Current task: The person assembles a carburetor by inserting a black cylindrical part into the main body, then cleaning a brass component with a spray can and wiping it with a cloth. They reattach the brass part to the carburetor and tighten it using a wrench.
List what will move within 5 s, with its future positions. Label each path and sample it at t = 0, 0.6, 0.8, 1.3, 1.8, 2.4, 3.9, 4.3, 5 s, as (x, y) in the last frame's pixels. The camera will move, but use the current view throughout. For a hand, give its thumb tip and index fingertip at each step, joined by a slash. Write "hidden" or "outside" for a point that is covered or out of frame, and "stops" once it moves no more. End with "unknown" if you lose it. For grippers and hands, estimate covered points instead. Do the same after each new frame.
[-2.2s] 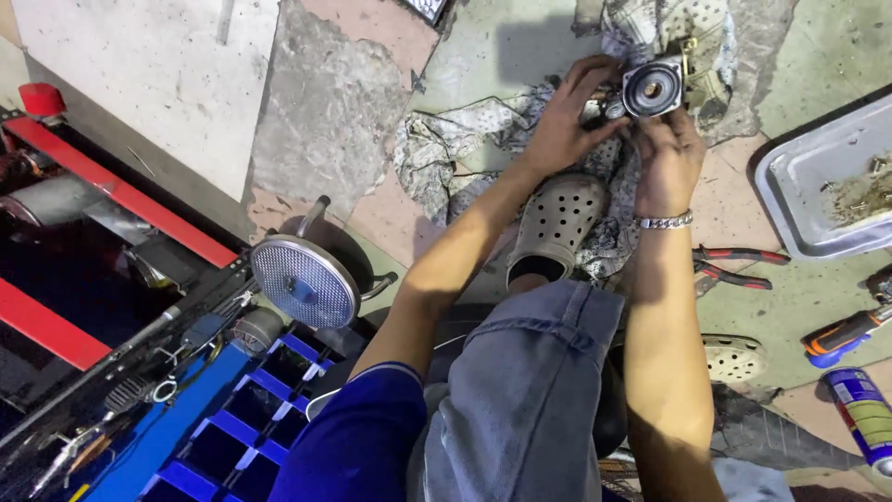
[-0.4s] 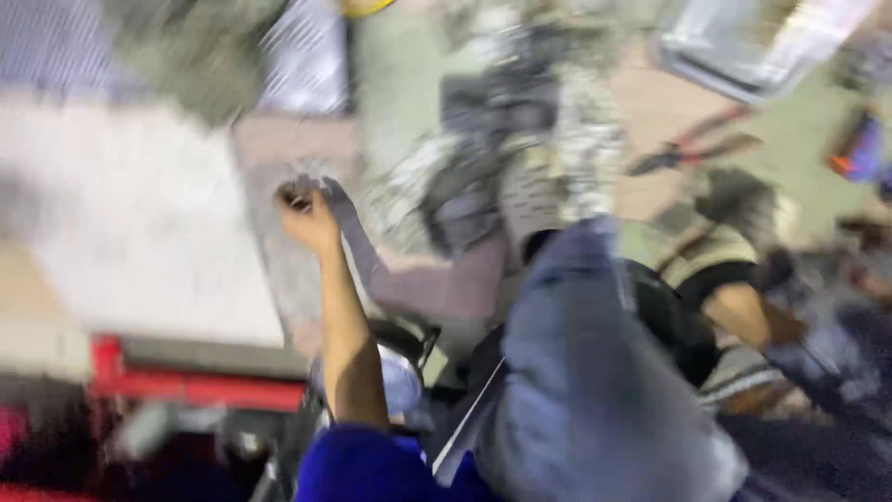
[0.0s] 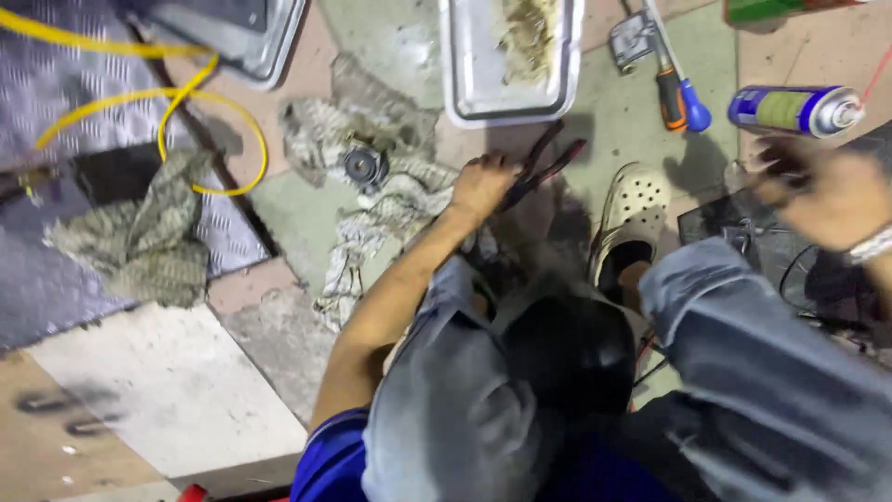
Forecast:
round brass carburetor cap: (387, 199) outside outside outside (629, 2) (605, 21) (619, 32) (603, 37) (636, 32)
blue spray can with red straw: (794, 110) (794, 110) (794, 110) (794, 110) (807, 178) (638, 156) (631, 138) (616, 144) (624, 131)
left hand: (505, 173)/(509, 168) outside outside outside outside/(619, 1) (573, 16)/(583, 21) (590, 23)/(599, 27) (572, 29)/(584, 34) (613, 25)/(629, 21)
right hand: (760, 187)/(774, 146) (871, 237)/outside (800, 272)/(862, 259) (833, 225)/outside (888, 147)/outside (749, 128)/(806, 63) (748, 108)/(789, 51) (735, 121)/(777, 56) (735, 102)/(780, 41)

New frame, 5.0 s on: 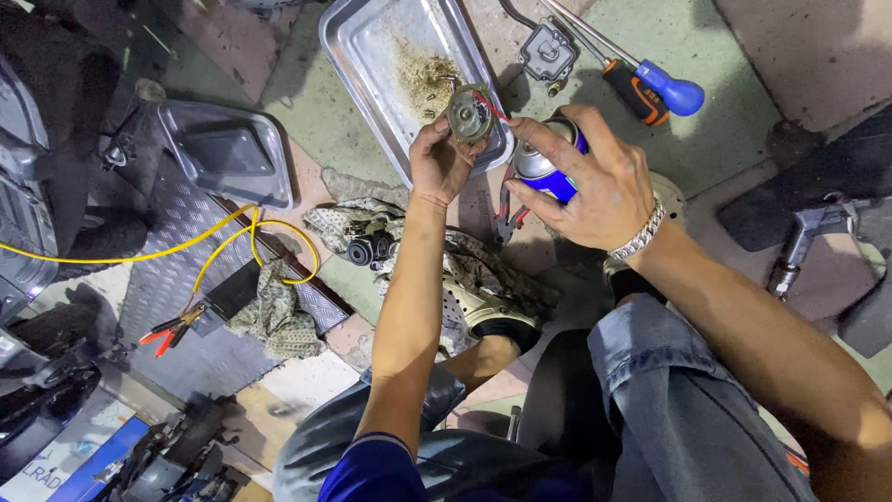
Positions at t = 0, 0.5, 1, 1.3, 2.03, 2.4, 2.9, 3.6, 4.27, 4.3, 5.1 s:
round brass carburetor cap: (471, 113) (464, 112) (462, 111) (457, 106) (457, 111) (423, 100) (411, 92) (450, 111) (446, 114) (448, 113) (438, 100)
blue spray can with red straw: (552, 160) (553, 164) (550, 161) (539, 181) (541, 181) (573, 172) (573, 170) (551, 188) (549, 184) (546, 184) outside
left hand: (443, 124)/(460, 109) (438, 125)/(455, 104) (437, 125)/(453, 102) (432, 123)/(449, 103) (430, 125)/(443, 114) (430, 121)/(408, 85) (414, 110)/(395, 86) (418, 117)/(437, 107) (418, 117)/(443, 101) (419, 116)/(443, 103) (450, 116)/(436, 86)
right hand: (514, 179)/(515, 123) (515, 180)/(517, 127) (512, 182)/(514, 124) (505, 207)/(504, 149) (504, 208)/(504, 150) (523, 183)/(540, 132) (525, 177)/(541, 117) (508, 206)/(517, 150) (507, 202)/(514, 144) (507, 205)/(512, 146) outside

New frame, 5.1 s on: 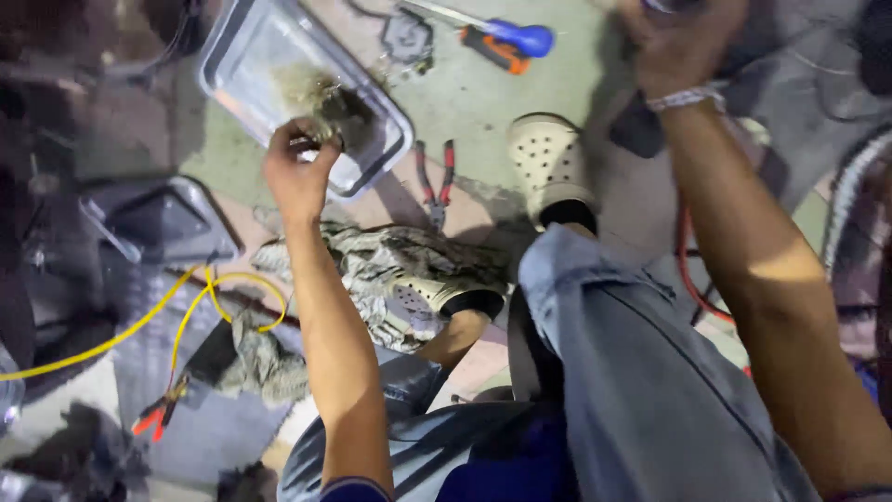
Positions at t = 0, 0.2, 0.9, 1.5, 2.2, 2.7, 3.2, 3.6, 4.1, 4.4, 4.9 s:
round brass carburetor cap: (318, 135) (362, 155) (682, 89) (722, 59) (724, 69) (719, 65) (716, 65) (720, 71) (711, 69) (710, 66) (700, 64)
blue spray can with red straw: (675, 7) hidden hidden hidden (623, 13) stops
metal air blow gun: hidden hidden (818, 177) (861, 190) (843, 187) (842, 183) (842, 176) (837, 178) (845, 188) (857, 173) (849, 153)
left hand: (333, 145)/(312, 125) (375, 165)/(368, 140) (659, 84)/(675, 78) (712, 42)/(719, 66) (702, 59)/(726, 43) (700, 58)/(722, 40) (695, 57)/(720, 43) (703, 63)/(727, 44) (696, 62)/(725, 40) (694, 55)/(722, 38) (668, 52)/(702, 41)

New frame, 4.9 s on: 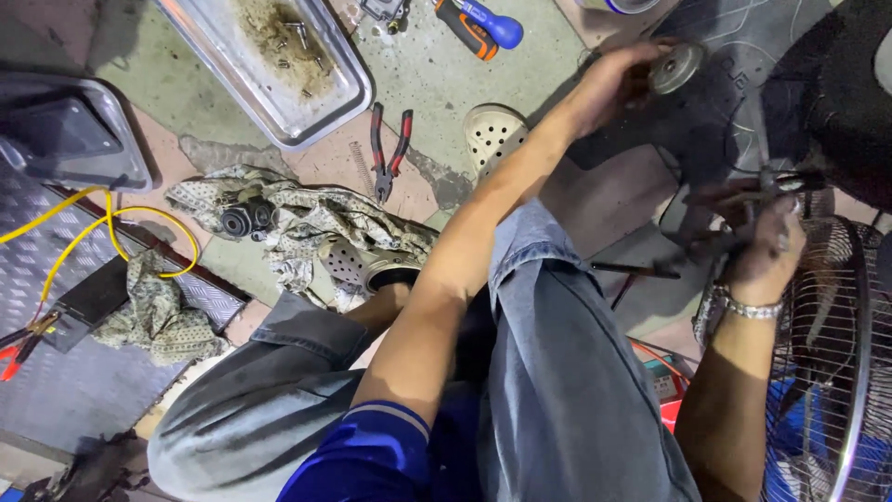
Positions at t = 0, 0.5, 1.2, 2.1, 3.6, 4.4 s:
carburetor body with black diaphragm: (245, 219) (245, 219) (245, 219) (227, 209) (255, 102) (220, 76)
round brass carburetor cap: (676, 68) (543, 81) (245, 266) (272, 255) (315, 182) hidden
metal air blow gun: (768, 184) (676, 88) hidden hidden hidden (569, 68)
left hand: (652, 48)/(682, 46) (507, 68)/(542, 52) (255, 277)/(237, 252) (283, 261)/(263, 249) (333, 188)/(303, 172) (341, 164)/(333, 159)
right hand: (779, 206)/(758, 209) (651, 102)/(694, 72) (453, 146)/(443, 106) (319, 206)/(278, 156) (385, 123)/(320, 33) (367, 124)/(345, 32)

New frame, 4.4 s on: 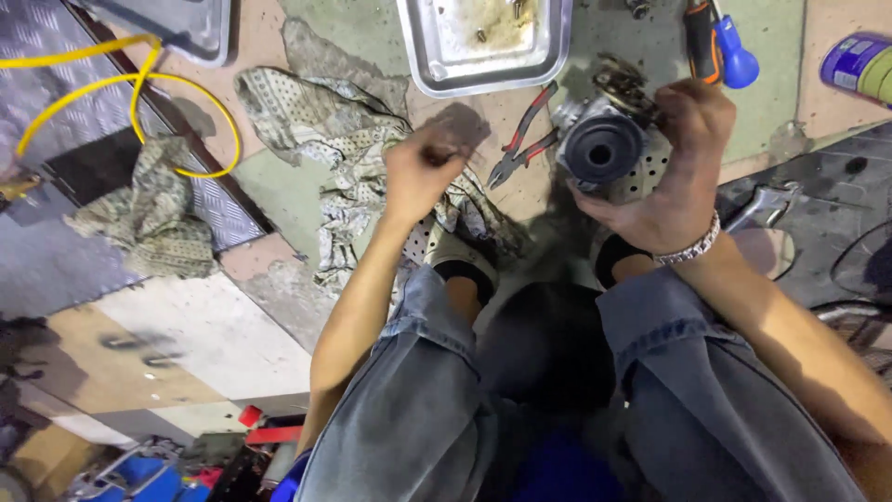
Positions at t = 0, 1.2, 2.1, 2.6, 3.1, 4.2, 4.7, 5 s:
carburetor body with black diaphragm: (606, 137) (502, 142) (516, 135) (497, 136) (493, 182) (530, 186) stops
round brass carburetor cap: hidden hidden (388, 142) (366, 164) (356, 231) (398, 258) (415, 251) (432, 256)
long metal coil spring: hidden (465, 195) (514, 175) (497, 172) (475, 189) (493, 198) (492, 200) (494, 207)
left hand: (460, 160)/(453, 148) (490, 204)/(471, 175) (398, 155)/(372, 131) (385, 174)/(365, 151) (343, 284)/(332, 182) (402, 307)/(372, 217) (438, 291)/(377, 224) (445, 295)/(409, 236)
right hand: (576, 172)/(665, 88) (493, 182)/(540, 91) (518, 179)/(576, 73) (501, 164)/(553, 73) (486, 199)/(535, 93) (493, 204)/(536, 103) (493, 203)/(535, 106) (487, 208)/(535, 109)

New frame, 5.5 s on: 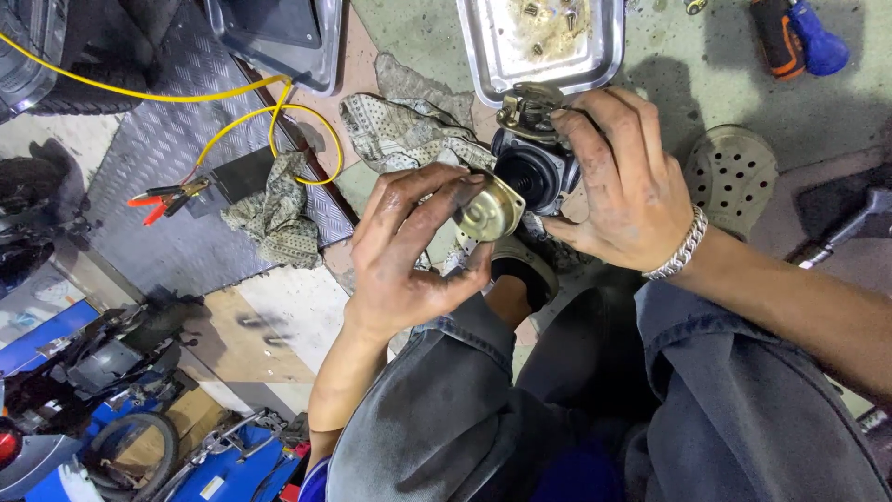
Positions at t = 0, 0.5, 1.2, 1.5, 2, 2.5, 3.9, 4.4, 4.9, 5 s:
carburetor body with black diaphragm: (534, 156) (531, 155) (528, 149) (529, 153) (538, 156) (539, 162) (653, 134) (669, 130) stops
round brass carburetor cap: (486, 209) (517, 187) (525, 183) (526, 186) (534, 201) (536, 195) (668, 158) (684, 154) stops
left hand: (488, 242)/(470, 184) (516, 222)/(506, 162) (528, 216)/(502, 163) (527, 218)/(508, 169) (541, 237)/(507, 187) (536, 217)/(491, 109) (585, 111)/(585, 76) unknown
right hand: (522, 208)/(560, 108) (537, 209)/(555, 111) (525, 202)/(555, 113) (520, 208)/(554, 116) (522, 228)/(574, 131) (532, 208)/(578, 128) (669, 188)/(691, 89) (687, 181)/(699, 94) (689, 177)/(707, 90) (688, 180)/(701, 95)

